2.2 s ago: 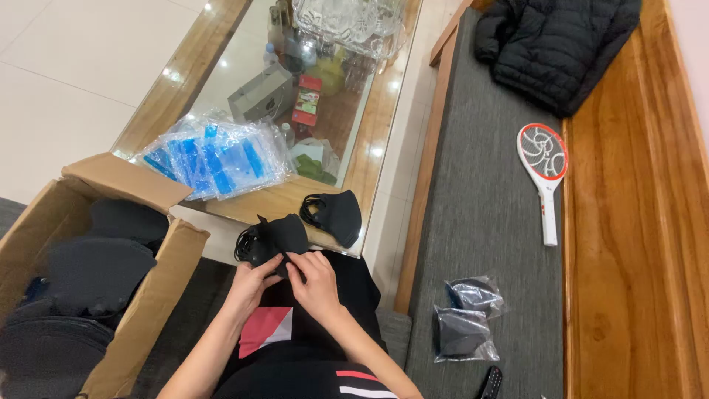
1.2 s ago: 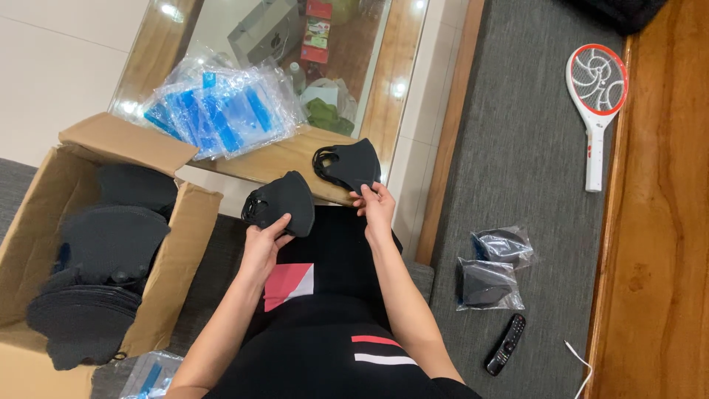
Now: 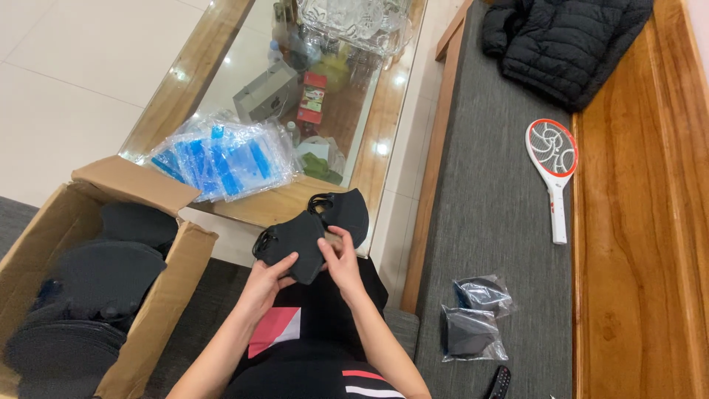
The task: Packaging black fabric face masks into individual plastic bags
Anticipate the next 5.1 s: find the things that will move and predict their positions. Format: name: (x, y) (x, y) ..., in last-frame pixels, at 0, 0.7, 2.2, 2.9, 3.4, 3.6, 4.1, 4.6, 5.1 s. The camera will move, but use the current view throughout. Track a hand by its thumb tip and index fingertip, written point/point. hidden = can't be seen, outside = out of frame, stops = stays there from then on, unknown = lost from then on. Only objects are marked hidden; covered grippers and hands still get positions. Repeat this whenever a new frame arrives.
stack of black face masks: (294, 246) (298, 262) (279, 250) (265, 244) (275, 247) (277, 248) (285, 248) (307, 256) (309, 260)
black fabric face mask: hidden (300, 263) (290, 246) (344, 212) stops
left hand: (302, 249)/(294, 247) (309, 273)/(301, 257) (297, 261)/(288, 249) (275, 251)/(267, 255) (284, 255)/(277, 252) (286, 254)/(279, 250) (293, 256)/(286, 253) (308, 263)/(312, 260) (312, 272)/(311, 270)
right hand: (320, 240)/(329, 228) (324, 246)/(325, 231) (313, 256)/(311, 249) (351, 228)/(353, 224) (355, 230)/(363, 225) (356, 230)/(367, 225) (355, 229)/(361, 224) (323, 252)/(330, 237) (331, 247)/(338, 225)

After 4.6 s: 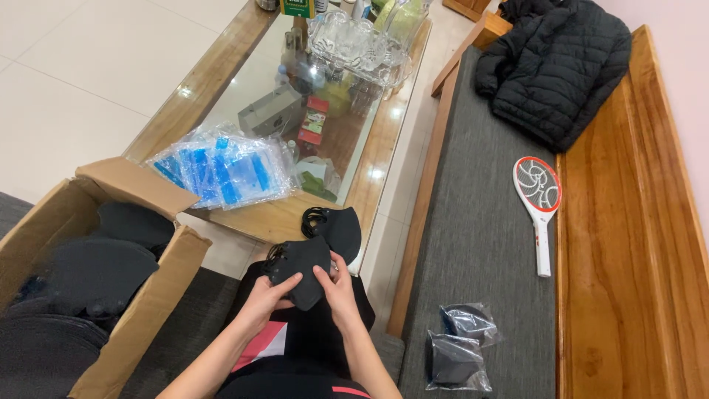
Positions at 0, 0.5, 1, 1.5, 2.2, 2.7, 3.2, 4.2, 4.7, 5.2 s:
stack of black face masks: (300, 269) (301, 274) (299, 277) (297, 278) (279, 256) (280, 261) (263, 255) (273, 257) (299, 265) (299, 275)
black fabric face mask: hidden hidden hidden (299, 277) (287, 254) (291, 255) (339, 229) stops
left hand: (300, 276)/(304, 274) (303, 286)/(302, 284) (302, 288)/(301, 284) (300, 288)/(301, 284) (295, 272)/(289, 271) (297, 274)/(289, 274) (271, 266)/(263, 273) (282, 266)/(275, 265) (299, 280)/(301, 272) (301, 288)/(300, 271)
right hand: (316, 267)/(324, 253) (325, 261)/(333, 241) (325, 262)/(327, 250) (324, 264)/(325, 259) (301, 278)/(303, 269) (313, 269)/(310, 264) (348, 245)/(349, 244) (348, 246)/(357, 245) (309, 263)/(320, 244) (319, 255)/(320, 240)

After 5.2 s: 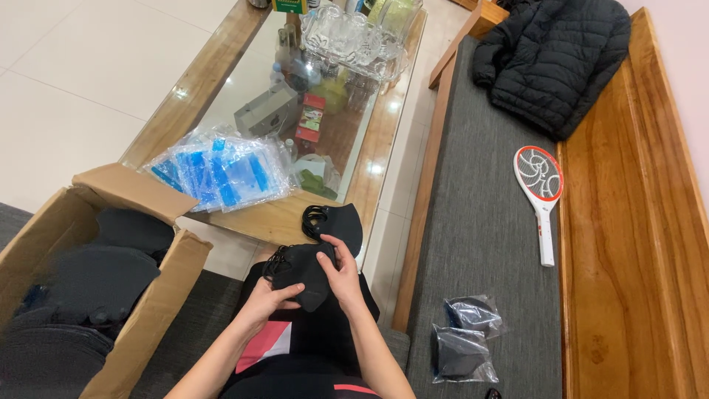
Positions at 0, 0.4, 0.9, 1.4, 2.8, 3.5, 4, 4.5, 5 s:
stack of black face masks: (300, 274) (298, 275) (294, 272) (281, 256) (273, 256) (277, 257) (277, 257) (291, 256) (301, 263)
black fabric face mask: hidden hidden (296, 270) (287, 252) (341, 227) stops
left hand: (304, 287)/(302, 269) (303, 288)/(300, 270) (300, 285)/(301, 276) (292, 268)/(284, 257) (283, 272)/(273, 267) (288, 273)/(278, 269) (287, 274)/(277, 271) (298, 272)/(292, 269) (309, 276)/(294, 284)
right hand: (320, 253)/(320, 238) (319, 255)/(318, 242) (318, 257)/(317, 246) (304, 271)/(309, 261) (351, 239)/(352, 240) (353, 241)/(361, 241) (353, 241)/(352, 244) (317, 255)/(328, 242) (312, 261)/(325, 237)

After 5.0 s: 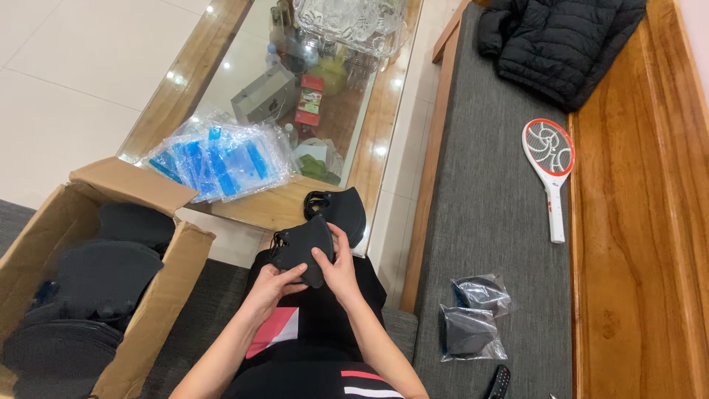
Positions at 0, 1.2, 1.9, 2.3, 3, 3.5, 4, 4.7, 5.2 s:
stack of black face masks: (304, 250) (305, 262) (289, 245) (291, 247) (273, 244) (279, 245) (282, 244) (285, 242) (299, 246)
black fabric face mask: hidden (306, 260) (292, 243) (298, 241) (338, 208) stops
left hand: (312, 263)/(297, 271) (310, 278)/(307, 273) (305, 253)/(299, 262) (309, 260)/(302, 265) (281, 258)/(274, 258) (288, 258)/(281, 256) (289, 258)/(285, 258) (293, 253)/(289, 251) (304, 257)/(301, 256)
right hand: (314, 248)/(327, 223) (327, 233)/(325, 232) (309, 255)/(311, 246) (318, 249)/(317, 242) (346, 223)/(351, 217) (351, 223)/(360, 216) (349, 223)/(360, 211) (350, 221)/(364, 210) (307, 245)/(319, 218)

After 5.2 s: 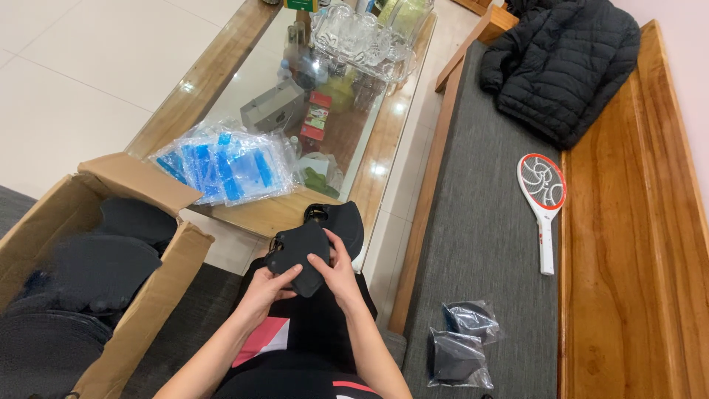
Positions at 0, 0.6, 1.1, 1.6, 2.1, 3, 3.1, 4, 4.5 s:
stack of black face masks: (300, 256) (301, 270) (292, 262) (285, 250) (278, 253) (279, 253) (279, 254) (306, 262) (309, 268)
black fabric face mask: hidden hidden (294, 258) (290, 248) (335, 220) (343, 226) stops
left hand: (304, 267)/(301, 267) (304, 284)/(300, 281) (301, 274)/(296, 274) (297, 264)/(292, 264) (285, 265)/(277, 270) (286, 265)/(280, 266) (286, 266)/(280, 267) (308, 272)/(306, 275) (303, 284)/(300, 284)
right hand: (308, 256)/(322, 230) (320, 250)/(324, 243) (318, 254)/(318, 243) (308, 264)/(306, 257) (339, 241)/(340, 239) (351, 243)/(362, 234) (351, 243)/(365, 234) (319, 256)/(327, 237) (330, 251)/(334, 235)

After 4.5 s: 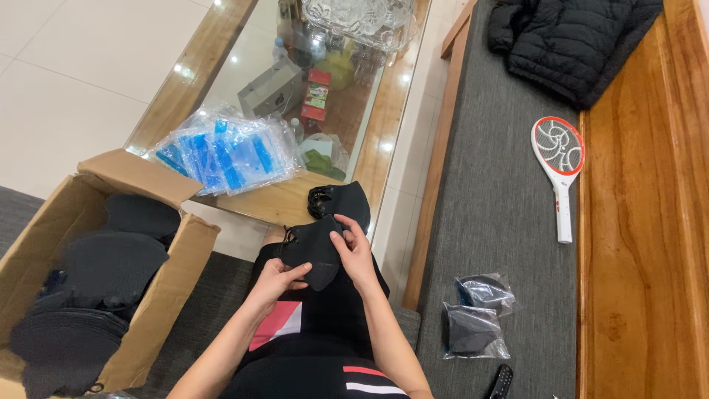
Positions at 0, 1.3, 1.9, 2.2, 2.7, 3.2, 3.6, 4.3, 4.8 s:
stack of black face masks: (314, 252) (299, 249) (290, 234) (287, 240) (275, 235) (279, 238) (292, 245) stops
black fabric face mask: hidden (302, 246) (292, 231) (297, 230) (345, 202) (342, 205) stops
left hand: (310, 267)/(307, 268) (309, 257)/(303, 264) (301, 251)/(297, 255) (298, 250)/(294, 254) (279, 249)/(272, 260) (287, 247)/(276, 258) (293, 257)/(296, 256) (286, 255)/(260, 264) (289, 256)/(292, 251)
right hand: (333, 233)/(336, 217) (321, 240)/(324, 239) (312, 251)/(313, 247) (318, 241)/(318, 238) (350, 221)/(352, 218) (354, 222)/(365, 215) (350, 221)/(358, 209) stops

